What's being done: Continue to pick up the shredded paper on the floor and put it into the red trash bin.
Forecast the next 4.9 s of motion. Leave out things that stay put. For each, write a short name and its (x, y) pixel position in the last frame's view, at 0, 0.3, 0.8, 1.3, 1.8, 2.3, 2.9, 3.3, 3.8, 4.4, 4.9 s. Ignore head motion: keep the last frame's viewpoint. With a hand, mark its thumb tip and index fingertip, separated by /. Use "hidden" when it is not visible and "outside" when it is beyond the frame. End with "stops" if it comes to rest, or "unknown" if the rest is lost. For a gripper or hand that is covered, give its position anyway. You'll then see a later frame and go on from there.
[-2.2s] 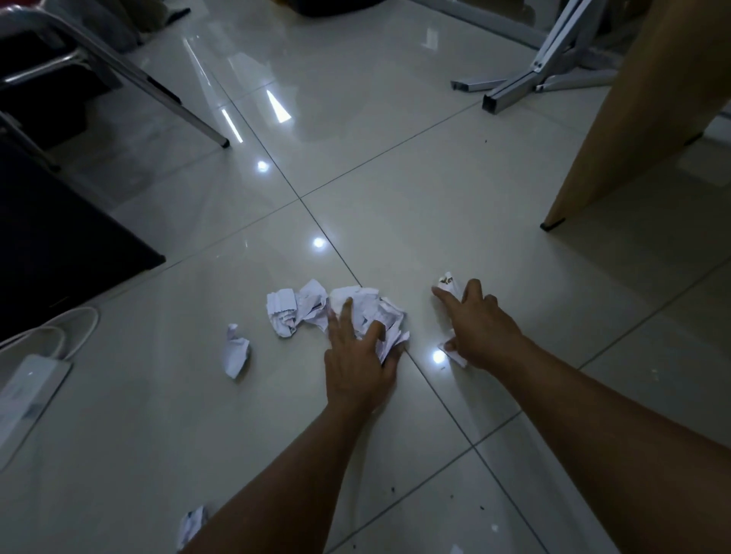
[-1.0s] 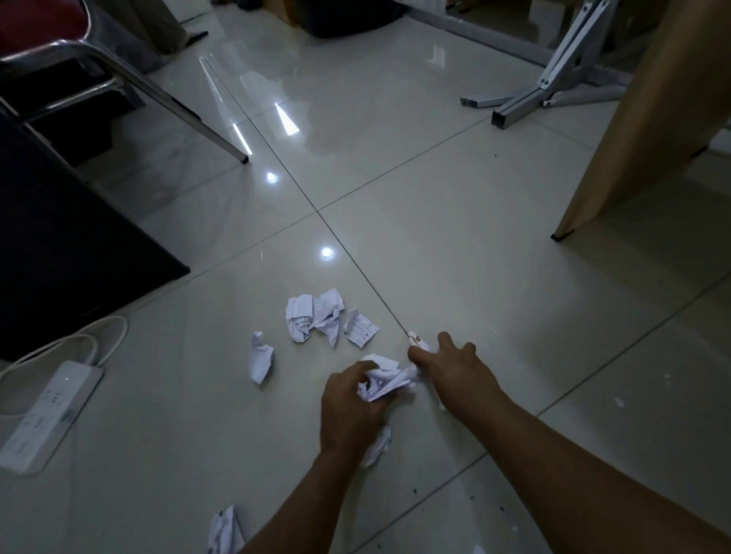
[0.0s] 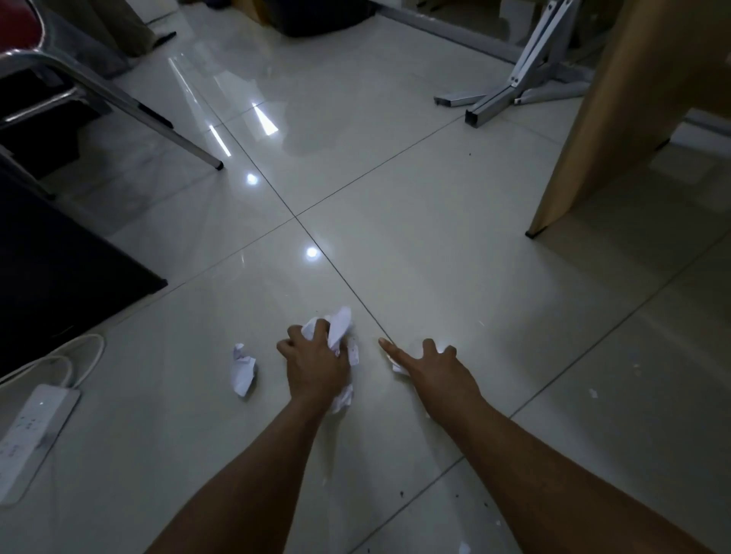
large crumpled white paper wad: (333, 340) (382, 405) (681, 443) hidden hidden hidden outside outside hidden hidden hidden
crumpled white paper strip: (417, 366) (432, 450) outside hidden hidden hidden hidden hidden hidden hidden hidden
crumpled printed paper clump: (331, 356) (374, 411) (617, 422) hidden outside hidden hidden hidden hidden hidden hidden
left hand: (341, 344)/(324, 326) (375, 411)/(375, 405) (627, 443)/(650, 464) unknown
right hand: (429, 387)/(388, 332) (429, 471)/(409, 398) outside unknown

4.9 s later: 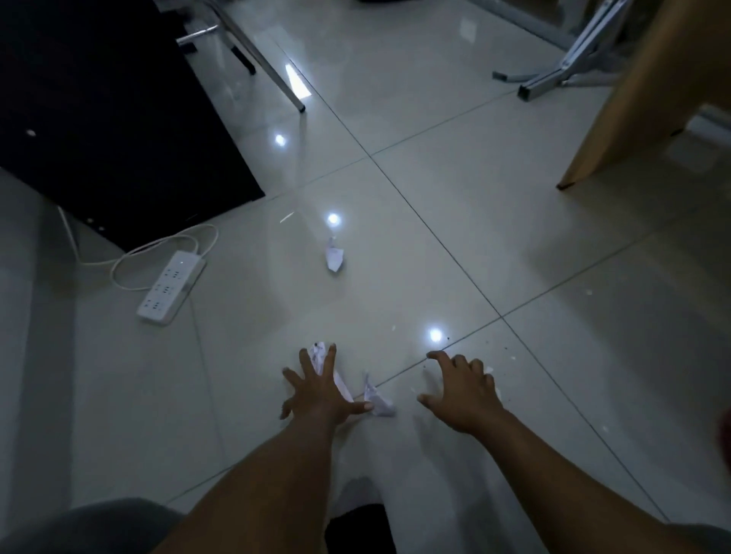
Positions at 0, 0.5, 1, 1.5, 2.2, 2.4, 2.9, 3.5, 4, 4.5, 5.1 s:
small crumpled white paper: (333, 257) (333, 257) (333, 257) (386, 315) (661, 308) outside outside hidden hidden hidden hidden
long crumpled white paper: (329, 370) (372, 406) (372, 394) (378, 406) (617, 333) outside outside outside outside hidden hidden
crumpled white paper scrap: (378, 399) (378, 399) (380, 373) (391, 395) (602, 288) outside hidden hidden hidden hidden hidden
left hand: (374, 405)/(331, 342) (369, 380)/(376, 367) (368, 361)/(373, 366) (363, 375)/(374, 369) (567, 313)/(599, 290) outside outside outside outside outside outside
right hand: (417, 390)/(430, 352) (385, 349)/(389, 313) (341, 288)/(315, 259) (396, 326)/(391, 323) (667, 349)/(665, 337) outside outside outside outside outside outside

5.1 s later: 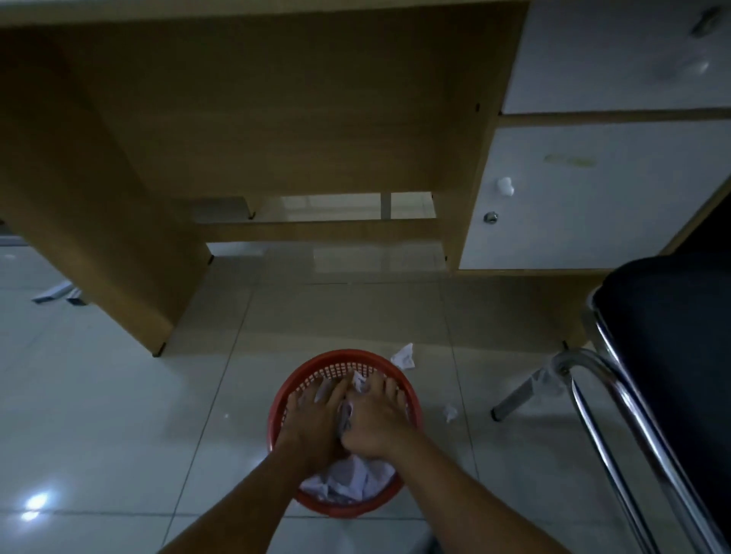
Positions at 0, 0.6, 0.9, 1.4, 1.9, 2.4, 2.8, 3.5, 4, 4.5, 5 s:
triangular white paper scrap: (403, 356) (403, 356) (403, 356) (407, 375) (363, 359) hidden hidden hidden hidden hidden hidden
left hand: (360, 438)/(349, 372) (367, 381)/(373, 370) (349, 390)/(358, 378) (341, 392)/(355, 370) (352, 445)/(333, 372) (362, 475)/(352, 399) (358, 472)/(351, 397) (362, 466)/(347, 401) (359, 475)/(353, 406) (363, 477)/(356, 409) (353, 448)/(359, 401)
right hand: (342, 426)/(347, 379) (442, 410)/(437, 381) (431, 399)/(424, 371) (404, 371)/(415, 384) (357, 370)/(367, 366) (339, 495)/(345, 401) (346, 484)/(345, 398) (354, 487)/(348, 406) (351, 484)/(348, 407) (355, 487)/(352, 412) (339, 471)/(340, 404)

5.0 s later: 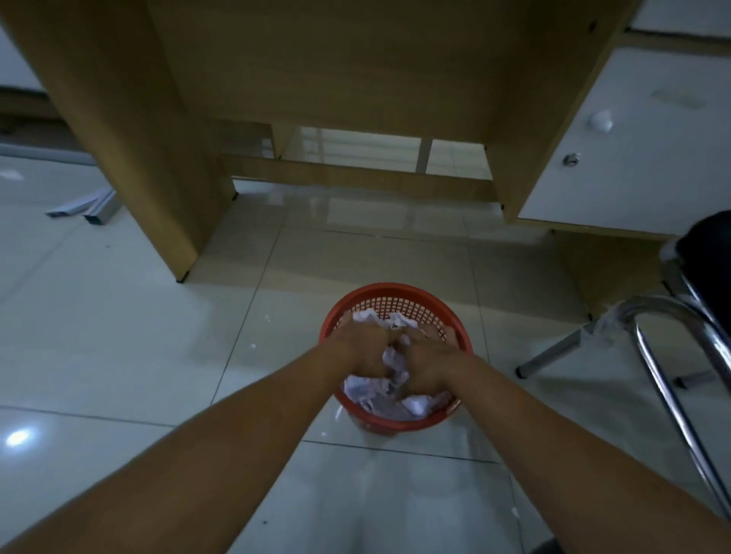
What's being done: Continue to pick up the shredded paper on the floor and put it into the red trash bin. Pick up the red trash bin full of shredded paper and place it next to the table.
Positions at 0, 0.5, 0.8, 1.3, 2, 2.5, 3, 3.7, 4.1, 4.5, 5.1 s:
red plastic trash bin: (395, 358) (394, 355) (393, 354) (394, 352) (394, 350) (406, 354) hidden hidden hidden hidden outside
left hand: (402, 374)/(405, 334) (332, 331)/(324, 313) (334, 328)/(329, 313) (341, 324)/(332, 309) (349, 314)/(336, 307) (326, 289)/(311, 287) unknown
right hand: (388, 393)/(386, 334) (449, 341)/(461, 322) (455, 342)/(463, 321) (451, 336)/(460, 326) (449, 343)/(459, 323) (507, 338)/(511, 312) unknown

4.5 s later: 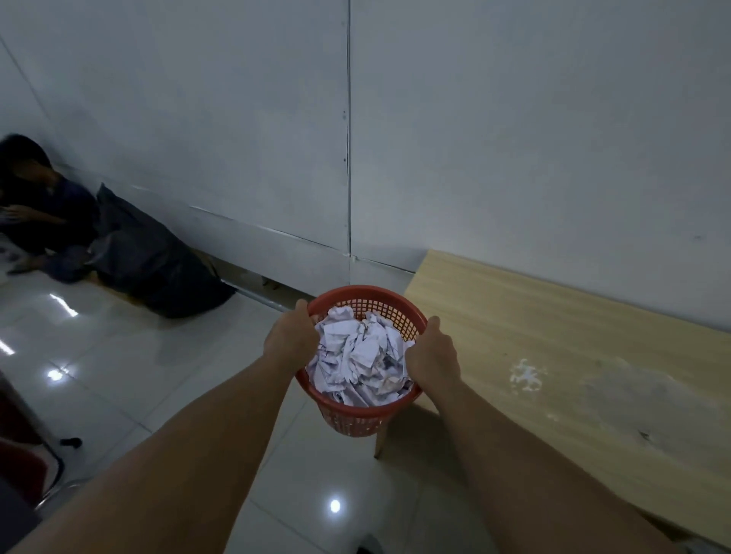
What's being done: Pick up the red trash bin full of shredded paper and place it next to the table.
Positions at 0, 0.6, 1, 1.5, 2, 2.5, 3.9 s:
red plastic trash bin: (361, 359) (339, 276) (337, 257) (342, 255) (355, 293) (361, 328) (363, 352)
left hand: (313, 318)/(309, 315) (309, 251)/(305, 249) (316, 232)/(314, 233) (326, 236)/(325, 233) (343, 274)/(341, 271) (348, 309)/(349, 307) (352, 333)/(353, 331)
right hand: (412, 343)/(426, 328) (379, 269)/(387, 259) (369, 254)/(376, 248) (369, 256)/(376, 252) (376, 296)/(385, 293) (377, 332)/(386, 329) (379, 356)/(387, 354)

